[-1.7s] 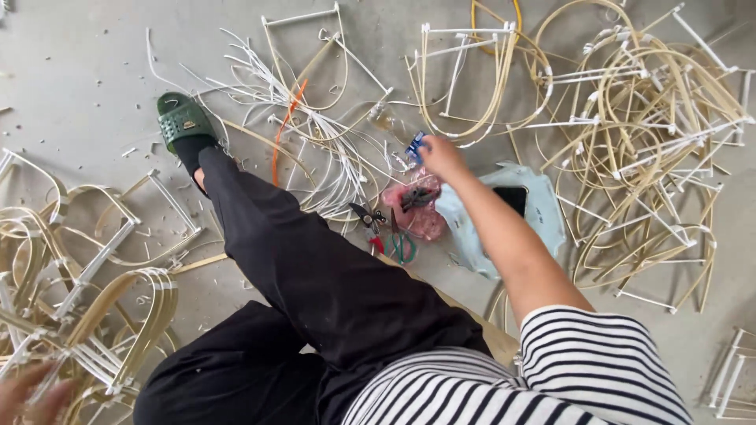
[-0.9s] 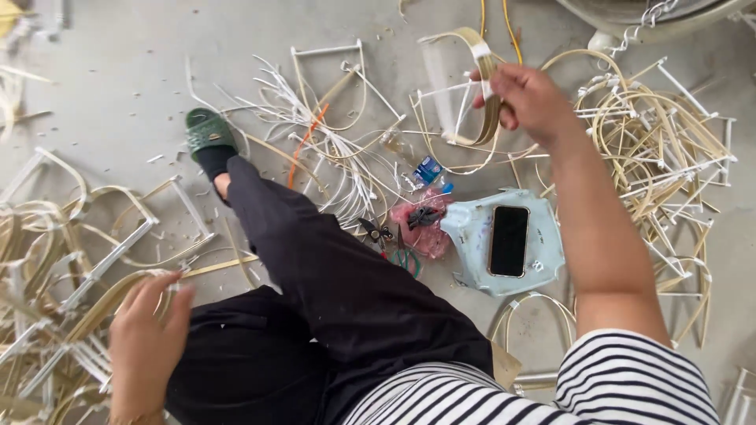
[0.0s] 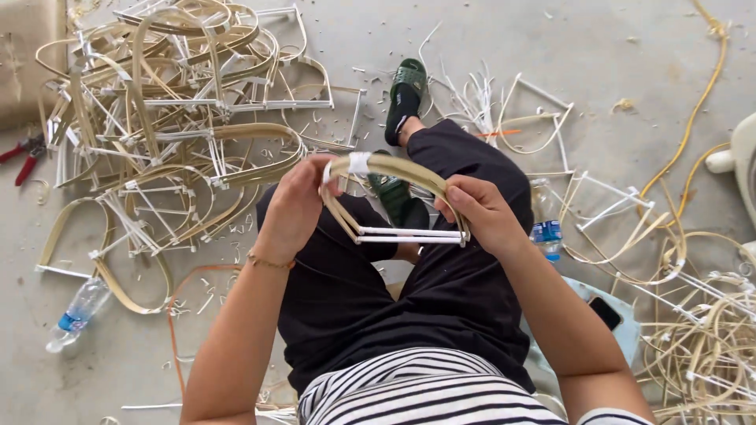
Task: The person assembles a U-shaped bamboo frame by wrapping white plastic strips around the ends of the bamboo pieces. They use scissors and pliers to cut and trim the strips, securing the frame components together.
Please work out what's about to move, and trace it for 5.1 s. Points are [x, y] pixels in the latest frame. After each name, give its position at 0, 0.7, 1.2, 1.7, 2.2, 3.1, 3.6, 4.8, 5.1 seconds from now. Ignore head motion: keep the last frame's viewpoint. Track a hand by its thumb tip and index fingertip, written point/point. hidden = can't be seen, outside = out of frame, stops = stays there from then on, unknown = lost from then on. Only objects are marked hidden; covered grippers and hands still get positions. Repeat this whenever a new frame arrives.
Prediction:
U-shaped bamboo frame with white crossbars: [396, 198] [440, 228] [443, 182] [448, 173] [459, 234] [408, 247] stops
bundle of white plastic strips: [266, 411] [266, 411] [266, 411] outside [276, 320] [300, 253] [302, 243] [241, 312] [241, 312]
long white plastic strip: hidden hidden hidden hidden hidden hidden [366, 196] [427, 159] [354, 185]
left hand: [317, 171]/[336, 166] [413, 235]/[401, 229] [272, 302]/[259, 298] outside [296, 329]/[291, 325] [303, 237]/[316, 216] [284, 237]/[288, 215] [383, 210]/[388, 216] [194, 258]/[202, 270]
right hand: [451, 191]/[438, 208] [497, 223]/[485, 217] [497, 184]/[500, 178] [490, 161]/[489, 176] [501, 169]/[500, 195] [384, 192]/[366, 168] [392, 190]/[395, 194] [458, 120]/[447, 125] [511, 124]/[503, 124]

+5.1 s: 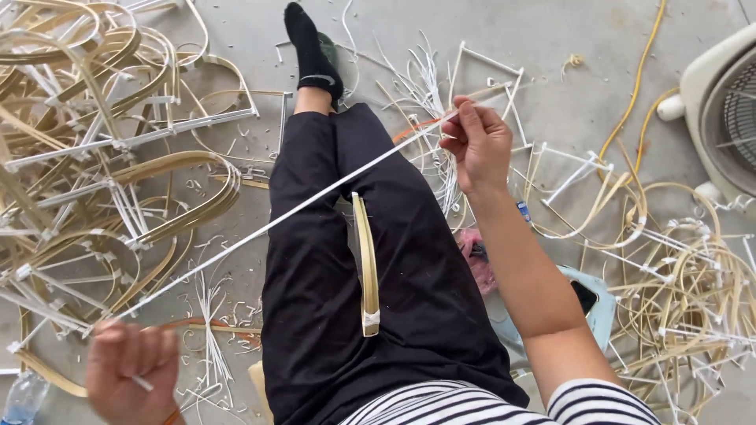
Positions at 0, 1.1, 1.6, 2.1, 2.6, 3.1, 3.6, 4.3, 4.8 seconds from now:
U-shaped bamboo frame with white crossbars: [365, 266] [365, 266] [365, 266] [365, 266] [365, 266] [365, 266] [365, 266] [365, 266] [345, 221]
long white plastic strip: [289, 213] [251, 180] [396, 202] [320, 193] [286, 218] [269, 218] [260, 220] [269, 220] [545, 154]
green-handled scissors: hidden hidden [452, 274] [445, 278] [479, 264] [431, 252] [465, 243] [445, 256] [445, 256]
left hand: [110, 334]/[124, 347] [383, 211]/[384, 188] [391, 204]/[391, 199] [395, 205]/[395, 205] [389, 207]/[392, 208] [398, 224]/[399, 227] [381, 214]/[379, 209] [47, 250]/[43, 261] [338, 259]/[343, 262]
right hand: [470, 105]/[460, 103] [407, 201]/[396, 196] [450, 275]/[459, 277] [444, 285]/[458, 281] [473, 278]/[474, 254] [418, 273]/[418, 228] [456, 234]/[459, 208] [491, 201]/[493, 206] [592, 153]/[589, 150]

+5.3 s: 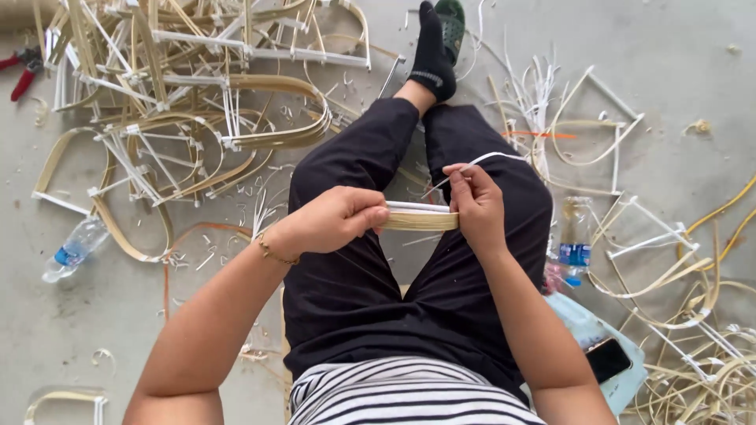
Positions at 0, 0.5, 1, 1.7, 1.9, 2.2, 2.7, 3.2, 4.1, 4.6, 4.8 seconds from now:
U-shaped bamboo frame with white crossbars: [413, 217] [403, 231] [413, 231] [412, 229] [412, 231] [403, 235] [419, 239] [403, 230] [422, 244] [420, 240] [405, 236]
long white plastic strip: [487, 157] [462, 150] [488, 244] [468, 255] [475, 244] [437, 167] [399, 152] [438, 162] [378, 125] [444, 150] [396, 157]
left hand: [386, 208]/[377, 223] [394, 216]/[386, 236] [392, 214]/[384, 232] [389, 212]/[390, 219] [391, 216]/[395, 217] [400, 219]/[403, 214] [402, 248]/[400, 229] [401, 227]/[402, 214] [407, 253]/[406, 224] [401, 238]/[408, 220] [400, 233]/[402, 219]
right hand: [453, 174]/[444, 172] [422, 199]/[414, 199] [416, 266]/[424, 259] [400, 250]/[405, 251] [399, 252]/[405, 246] [408, 216]/[416, 212] [394, 208]/[408, 215] [426, 222]/[420, 217] [406, 192]/[412, 210] [453, 169]/[460, 171] [426, 247]/[415, 248]

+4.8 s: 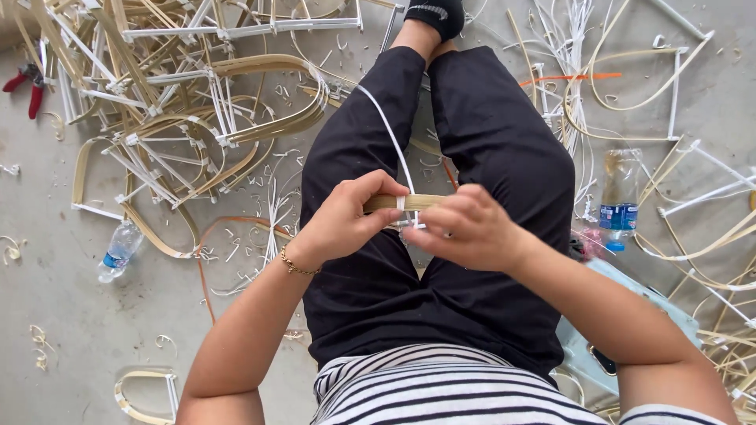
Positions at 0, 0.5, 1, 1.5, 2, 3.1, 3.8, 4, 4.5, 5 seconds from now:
U-shaped bamboo frame with white crossbars: [416, 209] [427, 219] [419, 212] [424, 214] [442, 213] [358, 141] [407, 150] [413, 153] [402, 153] [394, 150]
long white plastic strip: [387, 128] [425, 200] [488, 132] [501, 215] [474, 172] [529, 166] [482, 119] [484, 129] [485, 142] [478, 155]
left hand: [400, 212]/[402, 196] [404, 235]/[410, 214] [404, 216]/[408, 194] [410, 226]/[411, 209] [394, 215]/[422, 197] [362, 202]/[375, 196] [375, 199]/[393, 206] [377, 200]/[393, 209] [376, 200]/[395, 204] [379, 200]/[393, 209]
right hand: [429, 226]/[414, 228] [412, 175]/[418, 183] [443, 201]/[441, 199] [424, 185]/[429, 189] [403, 177]/[417, 191] [714, 161]/[718, 187] [388, 171]/[392, 157] [385, 181]/[387, 167] [387, 191]/[385, 183] [392, 188]/[383, 179]

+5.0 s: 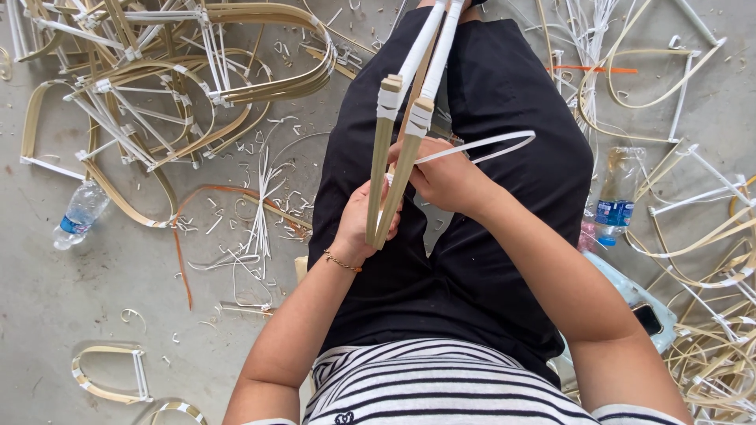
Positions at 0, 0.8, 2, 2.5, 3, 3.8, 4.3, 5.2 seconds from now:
U-shaped bamboo frame with white crossbars: [404, 124] [400, 127] [358, 134] [388, 137] [374, 137] [379, 164] [399, 129] [322, 74]
long white plastic strip: [502, 139] [503, 142] [518, 146] [475, 96] [470, 110] [467, 161] [479, 144] [413, 264]
left hand: [382, 178]/[396, 189] [383, 180]/[394, 192] [387, 177]/[404, 185] [388, 180]/[405, 183] [385, 169]/[404, 185] [398, 194]/[420, 211] [402, 178]/[416, 186] [362, 134]/[377, 140]
right hand: [403, 167]/[394, 156] [399, 168]/[395, 161] [417, 176]/[414, 169] [408, 165]/[414, 160] [405, 167]/[415, 155] [415, 192]/[401, 181] [433, 196]/[438, 186] [461, 367]/[459, 369]

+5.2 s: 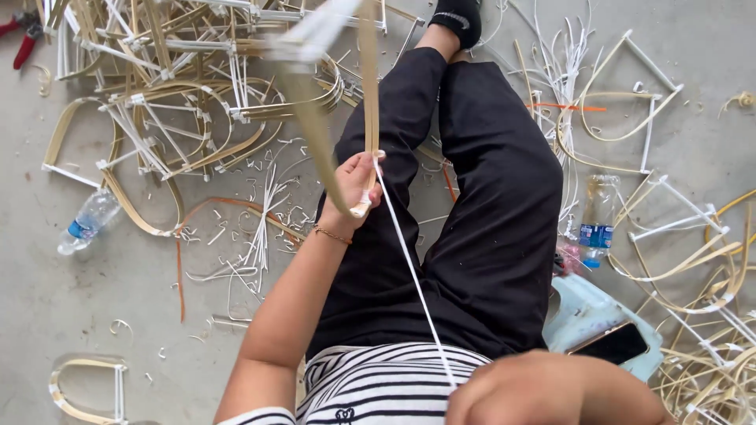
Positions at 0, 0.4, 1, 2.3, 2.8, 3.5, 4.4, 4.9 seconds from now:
U-shaped bamboo frame with white crossbars: [337, 100] [333, 108] [378, 137] [409, 127] [409, 124] [454, 199] [438, 238] [408, 259]
long white plastic strip: [416, 277] [375, 294] [405, 291] [507, 319] [516, 349] [516, 349] [516, 349] hidden
green-handled scissors: hidden hidden [586, 255] [573, 258] [569, 244] [615, 242] stops
left hand: [370, 156]/[383, 161] [401, 168]/[414, 174] [424, 182]/[435, 192] [491, 192]/[498, 200] [477, 190]/[483, 194] [405, 171]/[396, 135] [426, 210]/[443, 194] [477, 294]/[473, 280]
right hand: [464, 371]/[461, 375] [415, 226]/[400, 218] [431, 263]/[434, 261] [533, 261]/[558, 233] [526, 233]/[546, 208] [525, 196]/[517, 170] [521, 242]/[511, 227] [489, 284]/[489, 303]

